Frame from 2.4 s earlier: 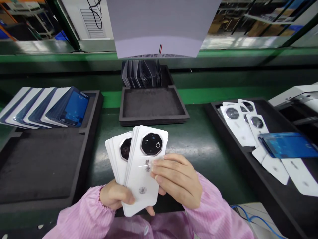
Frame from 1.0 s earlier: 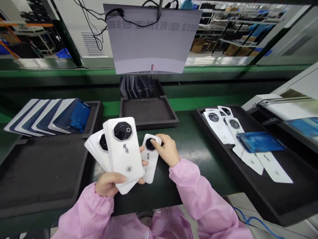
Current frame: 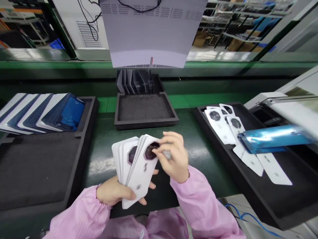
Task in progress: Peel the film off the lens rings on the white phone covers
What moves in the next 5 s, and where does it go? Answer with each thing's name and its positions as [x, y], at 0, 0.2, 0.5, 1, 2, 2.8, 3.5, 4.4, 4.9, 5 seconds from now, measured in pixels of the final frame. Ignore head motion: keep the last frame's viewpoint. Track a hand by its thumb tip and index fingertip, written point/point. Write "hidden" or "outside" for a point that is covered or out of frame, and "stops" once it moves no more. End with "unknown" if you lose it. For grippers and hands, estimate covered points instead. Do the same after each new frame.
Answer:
stack of white phone covers: [131, 170] [125, 169] [125, 169] [125, 169] [127, 170] [133, 172] [128, 172] [127, 171] [131, 173] [132, 174]
white phone cover: [142, 171] [138, 170] [138, 169] [138, 169] [153, 155] [153, 155] hidden hidden hidden hidden
white phone cover: hidden hidden hidden hidden [137, 170] [144, 174] [140, 172] [139, 171] [143, 173] [143, 174]
left hand: [136, 199]/[151, 170] [129, 201]/[149, 183] [128, 200]/[148, 190] [129, 201]/[150, 183] [128, 201]/[151, 173] [138, 197]/[149, 167] [131, 204]/[153, 188] [129, 203]/[151, 191] [133, 205]/[157, 180] [134, 205]/[158, 181]
right hand: [155, 150]/[157, 154] [150, 172]/[145, 174] [150, 180]/[146, 179] [145, 174]/[148, 161] [158, 139]/[158, 134] [156, 148]/[160, 145] [156, 180]/[150, 180] [154, 182]/[147, 179] [147, 158]/[153, 134] [150, 153]/[153, 136]

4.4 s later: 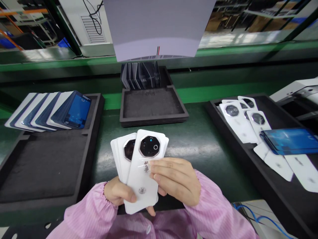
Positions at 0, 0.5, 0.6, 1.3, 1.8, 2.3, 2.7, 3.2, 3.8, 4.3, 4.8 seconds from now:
stack of white phone covers: [132, 171] [136, 173] [137, 174] [129, 170] [139, 172] [131, 173] [129, 172] [130, 172] [136, 176] [129, 174] [141, 177]
white phone cover: [145, 171] [148, 174] [149, 175] [158, 154] hidden hidden hidden hidden hidden hidden hidden
white phone cover: hidden hidden hidden [137, 169] [150, 173] [144, 173] [144, 172] [144, 172] [155, 169] [153, 158] hidden
white phone cover: hidden hidden hidden hidden hidden hidden hidden hidden hidden [132, 174] [145, 178]
left hand: [134, 204]/[157, 193] [139, 207]/[164, 181] [140, 207]/[165, 182] [126, 202]/[154, 173] [145, 201]/[158, 176] [135, 205]/[159, 186] [134, 205]/[156, 192] [136, 207]/[160, 184] [138, 211]/[164, 185] [127, 200]/[153, 174] [143, 202]/[159, 190]
right hand: [160, 186]/[153, 182] [152, 159]/[159, 133] [156, 153]/[159, 134] [158, 137]/[157, 134] [160, 147]/[163, 143] [157, 177]/[151, 176] [157, 186]/[152, 181] [162, 178]/[155, 174] [175, 137]/[173, 136] [156, 139]/[157, 137] [151, 153]/[155, 148]

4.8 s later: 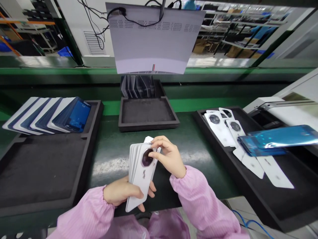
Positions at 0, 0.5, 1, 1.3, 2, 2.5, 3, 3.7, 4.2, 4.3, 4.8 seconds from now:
stack of white phone covers: [139, 176] [135, 175] [135, 172] [135, 172] [137, 175] [131, 171] [140, 175] [138, 174] [136, 171] stops
white phone cover: [142, 177] [139, 175] [139, 172] [139, 172] [146, 173] [152, 157] hidden hidden hidden hidden hidden
white phone cover: hidden hidden hidden hidden hidden [133, 171] [143, 175] [142, 173] [139, 167] stops
left hand: [141, 198]/[155, 188] [136, 196]/[156, 189] [132, 195]/[156, 192] [133, 196]/[157, 183] [138, 201]/[160, 191] [131, 193]/[151, 159] [144, 194]/[156, 190] [141, 194]/[158, 192] [135, 192]/[157, 193] stops
right hand: [149, 153]/[152, 149] [149, 166]/[146, 169] [152, 181]/[146, 179] [153, 180]/[146, 179] [155, 149]/[157, 140] [157, 140]/[158, 139] [152, 151]/[154, 147] [153, 161]/[152, 165] [151, 187]/[146, 181] stops

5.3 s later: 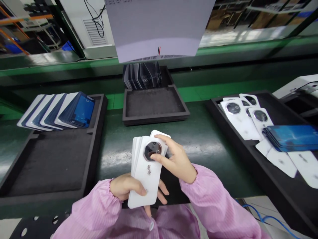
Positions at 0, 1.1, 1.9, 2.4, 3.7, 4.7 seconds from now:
stack of white phone covers: [143, 172] [146, 173] [139, 165] [139, 165] [140, 169] [143, 173]
white phone cover: [148, 172] [157, 143] stops
white phone cover: hidden [151, 173] [143, 165] [143, 165] [145, 169] [148, 174]
left hand: [144, 196]/[166, 189] [148, 201]/[165, 192] [140, 188]/[161, 190] [139, 189]/[160, 190] [138, 200]/[165, 188] [143, 204]/[167, 193]
right hand: [151, 156]/[154, 136] [159, 151]/[163, 147] [157, 178]/[151, 179] [157, 178]/[150, 175] [158, 181]/[155, 179] [156, 163]/[154, 154]

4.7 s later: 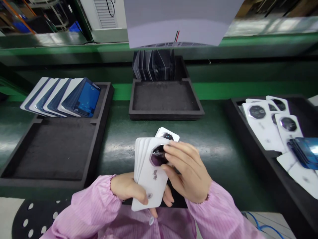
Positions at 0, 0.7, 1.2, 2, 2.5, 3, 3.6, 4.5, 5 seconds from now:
stack of white phone covers: [147, 173] [142, 172] [132, 179] [144, 173] [136, 169] [140, 170] [140, 168] [122, 162] [147, 172]
white phone cover: [153, 175] [171, 156] [152, 172] [154, 175] [149, 172] [152, 174] [151, 173] [161, 152] hidden
white phone cover: hidden hidden hidden hidden hidden hidden hidden [122, 162] [149, 172]
left hand: [146, 207]/[173, 199] [147, 188]/[165, 191] [140, 196]/[165, 188] [145, 199]/[165, 184] [139, 190]/[165, 184] [143, 191]/[166, 187] [143, 189]/[165, 183] [124, 181]/[149, 145] [150, 190]/[162, 189]
right hand: [164, 166]/[164, 156] [189, 133]/[188, 126] [151, 143]/[160, 127] [162, 152]/[166, 151] [185, 153]/[197, 151] [169, 150]/[177, 141] [161, 150]/[165, 141] [173, 130]/[175, 126] [161, 149]/[163, 144]

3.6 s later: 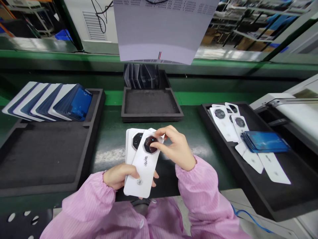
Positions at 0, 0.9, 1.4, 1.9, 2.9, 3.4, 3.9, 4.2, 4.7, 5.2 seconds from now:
stack of white phone covers: [134, 162] [119, 153] [140, 165] [140, 166] [136, 163] [136, 163] [139, 168] [127, 157] [140, 167] [136, 163]
white phone cover: [144, 164] [152, 149] hidden hidden hidden hidden hidden hidden hidden hidden
white phone cover: hidden [119, 154] [142, 165] [144, 166] [138, 162] [138, 161] [163, 136] [151, 148] [154, 137] [154, 137]
white phone cover: hidden hidden hidden hidden hidden hidden [141, 169] [128, 157] [142, 168] [140, 163]
left hand: [137, 179]/[156, 173] [122, 168]/[141, 140] [143, 179]/[154, 178] [146, 181]/[154, 181] [136, 184]/[153, 189] [138, 183]/[155, 183] [143, 185]/[157, 173] [131, 169]/[147, 149] [146, 180]/[153, 182] [143, 175]/[154, 179]
right hand: [151, 144]/[154, 136] [160, 129]/[162, 126] [151, 142]/[152, 137] [154, 144]/[155, 148] [148, 172]/[143, 173] [148, 164]/[145, 157] [179, 125]/[181, 122] [160, 131]/[162, 128] [150, 142]/[152, 140] [152, 151]/[150, 154]

